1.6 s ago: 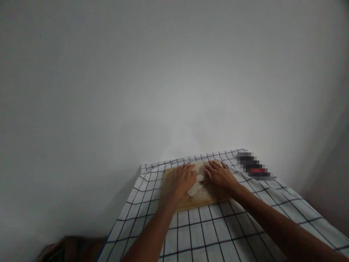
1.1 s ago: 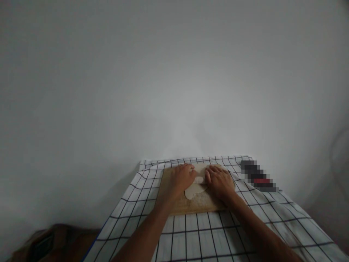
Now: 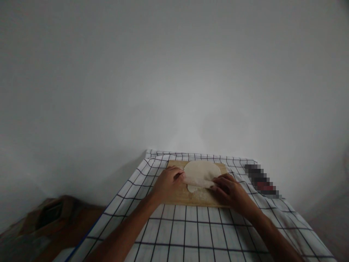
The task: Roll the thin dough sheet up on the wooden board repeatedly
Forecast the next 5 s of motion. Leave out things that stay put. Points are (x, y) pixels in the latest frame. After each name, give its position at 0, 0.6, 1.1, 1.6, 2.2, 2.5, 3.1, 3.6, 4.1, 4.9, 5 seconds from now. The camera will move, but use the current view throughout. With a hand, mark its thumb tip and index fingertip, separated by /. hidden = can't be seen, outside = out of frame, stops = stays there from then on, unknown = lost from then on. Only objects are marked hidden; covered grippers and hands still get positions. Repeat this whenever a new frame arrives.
left hand: (184, 175)/(185, 178) (184, 182)/(185, 177) (187, 188)/(186, 183) (187, 183)/(188, 181) (186, 179)/(187, 180) (188, 186)/(189, 182) (187, 184)/(188, 182) (188, 185)/(189, 184) (188, 189)/(189, 180) (189, 180)/(190, 182) (188, 179)/(190, 181)
right hand: (214, 188)/(212, 183) (215, 189)/(212, 183) (214, 190)/(215, 193) (213, 189)/(212, 190) (214, 185)/(212, 186) (211, 190)/(210, 187) (212, 187)/(210, 185) (211, 190)/(211, 188) (212, 189)/(211, 183) (216, 182)/(215, 184) (216, 183)/(215, 183)

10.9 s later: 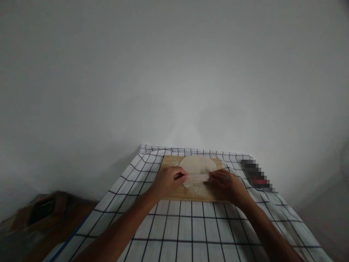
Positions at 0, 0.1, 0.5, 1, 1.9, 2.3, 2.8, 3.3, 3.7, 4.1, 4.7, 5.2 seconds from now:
wooden rolling pin: (197, 178) (198, 178) (198, 176) (199, 180) (203, 168) (222, 149) (221, 153) (207, 161) (211, 163) (198, 182) (198, 184) (199, 185)
left hand: (187, 177)/(189, 177) (188, 179)/(189, 178) (187, 177)/(191, 175) (189, 181)/(191, 179) (183, 169)/(185, 165) (188, 185)/(191, 177) (177, 177)/(185, 175) (179, 175)/(184, 174) (176, 169)/(181, 165) (185, 173)/(189, 167) (194, 189)/(194, 179) (192, 181)/(196, 178)

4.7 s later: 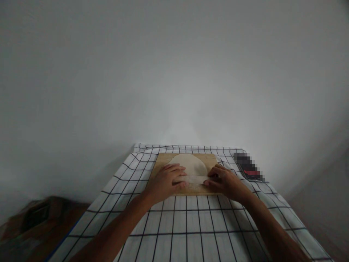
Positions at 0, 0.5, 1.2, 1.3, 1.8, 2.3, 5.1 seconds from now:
left hand: (188, 184)/(188, 175) (185, 177)/(190, 173) (186, 178)/(190, 170) (186, 178)/(190, 171) (185, 175)/(187, 171) (185, 171)/(188, 170) (188, 174)/(188, 174)
right hand: (207, 183)/(210, 180) (207, 188)/(210, 183) (205, 179)/(204, 174) (206, 174)/(203, 171) (211, 175)/(207, 171) (210, 171)/(206, 168) (207, 173)/(204, 167)

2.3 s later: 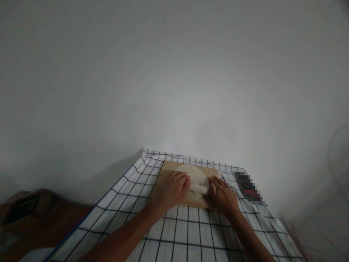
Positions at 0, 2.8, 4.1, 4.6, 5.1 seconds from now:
right hand: (212, 185)/(209, 182) (210, 187)/(207, 181) (207, 181)/(205, 177) (206, 188)/(204, 182) (207, 183)/(204, 178)

